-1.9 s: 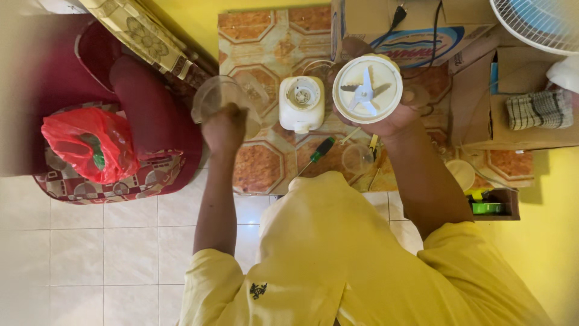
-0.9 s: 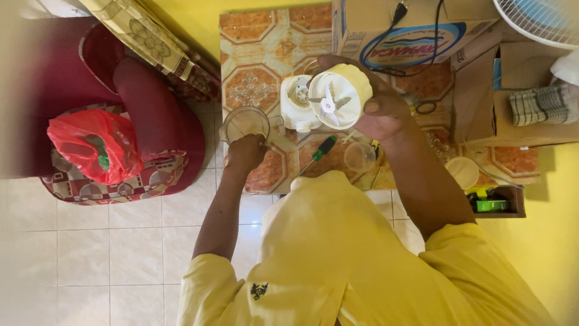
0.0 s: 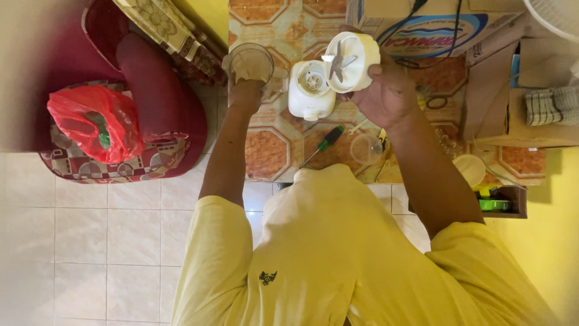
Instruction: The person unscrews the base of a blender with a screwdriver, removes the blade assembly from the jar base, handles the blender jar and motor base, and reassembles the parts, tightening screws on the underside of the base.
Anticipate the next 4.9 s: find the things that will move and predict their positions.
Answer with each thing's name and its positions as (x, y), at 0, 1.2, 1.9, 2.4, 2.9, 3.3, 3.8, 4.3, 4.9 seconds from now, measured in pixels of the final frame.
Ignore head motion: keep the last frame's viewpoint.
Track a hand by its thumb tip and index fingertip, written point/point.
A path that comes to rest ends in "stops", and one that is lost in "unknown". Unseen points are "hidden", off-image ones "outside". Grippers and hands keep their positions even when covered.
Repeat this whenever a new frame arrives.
clear blender jar: (251, 65) (221, 64) stops
white blade assembly: (351, 62) (313, 47) (260, 81) (270, 92) (285, 96) (284, 97) (283, 97) (287, 95) (289, 87)
left hand: (260, 92)/(264, 88) (300, 61)/(298, 29) (255, 84)/(264, 56) (262, 94)/(261, 68) (279, 100)/(280, 80) (282, 104)/(280, 85) (283, 104)/(282, 80) (284, 100)/(284, 77) (276, 90)/(284, 62)
right hand: (375, 70)/(345, 35) (302, 88)/outside (252, 135)/(240, 52) (269, 122)/(268, 67) (276, 122)/(283, 73) (276, 120)/(285, 76) (268, 119)/(281, 75) (275, 117)/(291, 76) (285, 118)/(306, 55)

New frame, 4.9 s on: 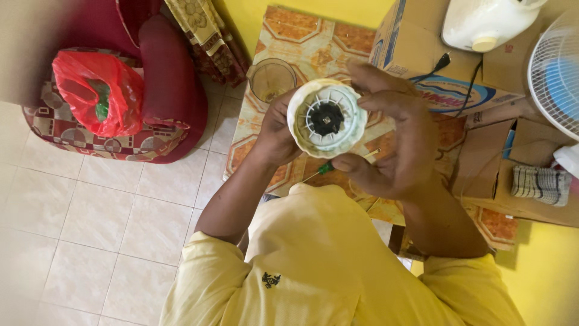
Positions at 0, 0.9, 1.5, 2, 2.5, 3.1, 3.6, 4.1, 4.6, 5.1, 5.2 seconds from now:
white blade assembly: (327, 118) (318, 91) (322, 91) (322, 91) (322, 78) (338, 48) (340, 57) (355, 77) (360, 102) (340, 97) (336, 95)
left hand: (314, 117)/(327, 94) (303, 101)/(314, 72) (304, 99)/(317, 72) (306, 102)/(312, 79) (305, 85)/(313, 67) (315, 58)/(325, 42) (319, 69)/(325, 54) (339, 92)/(337, 67) (321, 83)/(324, 58) (312, 89)/(327, 87) (310, 89)/(324, 85)
right hand: (339, 153)/(371, 103) (416, 132)/(407, 85) (409, 137)/(402, 85) (417, 134)/(408, 93) (425, 116)/(397, 88) (450, 88)/(414, 64) (429, 100)/(397, 91) (394, 98)/(401, 60) (395, 89)/(367, 70) (369, 106)/(371, 72) (363, 110)/(362, 82)

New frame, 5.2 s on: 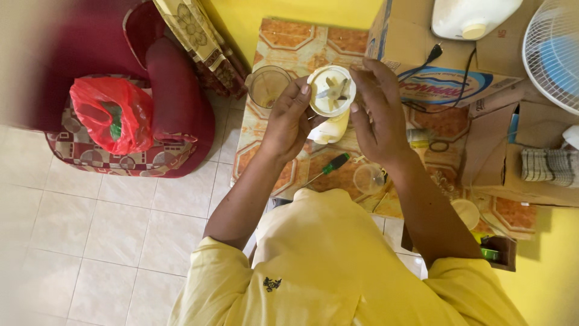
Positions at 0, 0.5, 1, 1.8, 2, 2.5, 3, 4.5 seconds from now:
clear blender jar: (269, 87) (269, 87) (269, 87) (269, 87) (269, 87) (269, 87) (259, 85) (305, 44)
white blade assembly: (331, 91) (331, 86) (327, 83) (329, 85) (327, 89) (343, 106) (347, 118) (365, 72)
left hand: (305, 87)/(318, 83) (308, 84)/(318, 77) (308, 82)/(314, 76) (310, 86)/(316, 79) (309, 88)/(315, 81) (288, 111)/(262, 90) (279, 114)/(264, 101) (251, 88)/(264, 75)
right hand: (356, 102)/(353, 75) (355, 98)/(352, 92) (356, 96)/(349, 92) (360, 102)/(352, 102) (337, 115)/(350, 85) (329, 120)/(348, 85) (334, 129)/(355, 100) (353, 93)/(379, 44)

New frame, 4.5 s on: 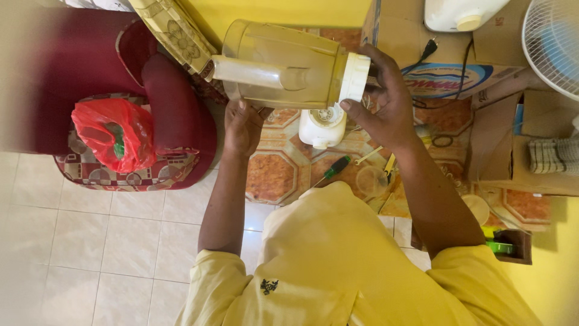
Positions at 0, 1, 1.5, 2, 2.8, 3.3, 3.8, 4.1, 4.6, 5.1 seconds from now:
clear blender jar: (282, 67) (290, 78) (293, 82) (294, 86) (296, 82) (302, 83) (307, 81) (308, 79) (318, 80) (316, 84)
white blade assembly: (355, 79) (364, 95) (364, 97) (365, 104) (364, 101) (371, 99) (372, 101) (377, 97) (390, 94) (360, 100)
left hand: (242, 102)/(254, 87) (249, 113)/(257, 98) (251, 115)/(256, 98) (251, 118)/(256, 96) (253, 114)/(257, 100) (257, 114)/(260, 90) (259, 114)/(260, 89) (260, 110)/(264, 86) (257, 109)/(259, 88) (300, 112)/(275, 105)
right hand: (345, 101)/(367, 49) (376, 94)/(372, 87) (374, 102)/(375, 91) (381, 105)/(370, 87) (370, 122)/(384, 79) (386, 100)/(379, 84) (389, 92)/(375, 81) (385, 122)/(393, 69) (401, 96)/(394, 66) (388, 78)/(373, 66)

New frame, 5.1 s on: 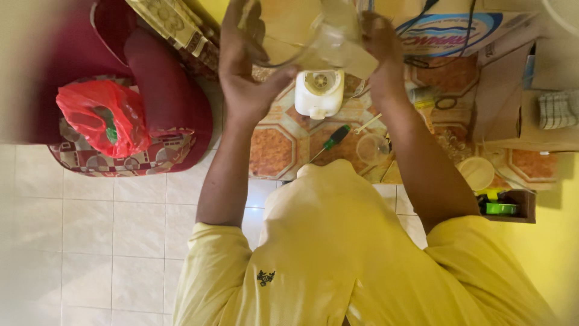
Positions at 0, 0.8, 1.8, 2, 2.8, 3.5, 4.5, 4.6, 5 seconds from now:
clear blender jar: (306, 32) (326, 44) (334, 49) (336, 46) (356, 20) (364, 26) stops
white blade assembly: (356, 51) (322, 65) (326, 72) (328, 70) (342, 53) (351, 54) stops
left hand: (290, 67)/(262, 61) (331, 74)/(306, 61) (324, 104)/(302, 66) (326, 108)/(301, 64) (349, 95)/(322, 47) (355, 91)/(328, 40) (352, 89)/(321, 43) (345, 91)/(315, 51) (319, 107)/(295, 79)
right hand: (386, 23)/(368, 12) (366, 53)/(357, 34) (353, 70)/(369, 41) (350, 73)/(371, 48) (389, 49)/(392, 23) (365, 66)/(399, 55) (417, 60)/(429, 45) (422, 59)/(432, 43) (394, 68)/(392, 59)

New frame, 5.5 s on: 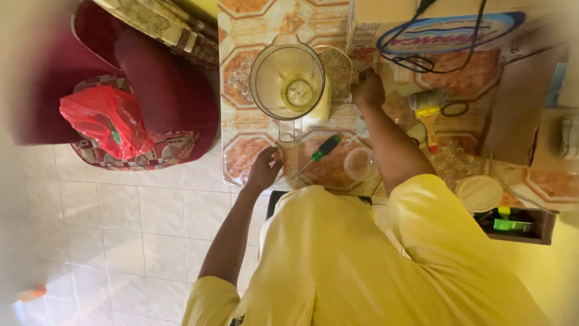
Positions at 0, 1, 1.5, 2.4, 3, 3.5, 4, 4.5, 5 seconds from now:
white power cord: (346, 56) (349, 87) (355, 84) (417, 106) (521, 113) (545, 135) (510, 107) (501, 104) (494, 97)
left hand: (286, 156)/(279, 141) (330, 108)/(276, 85) (331, 112)/(289, 87) (326, 104)/(319, 91) (329, 97)/(302, 72) (331, 100)/(303, 72) (337, 99)/(289, 78) (344, 98)/(296, 75) (342, 101)/(296, 77)
right hand: (347, 77)/(359, 68) (373, 106)/(377, 111) (378, 104)/(379, 110) outside outside outside outside outside outside

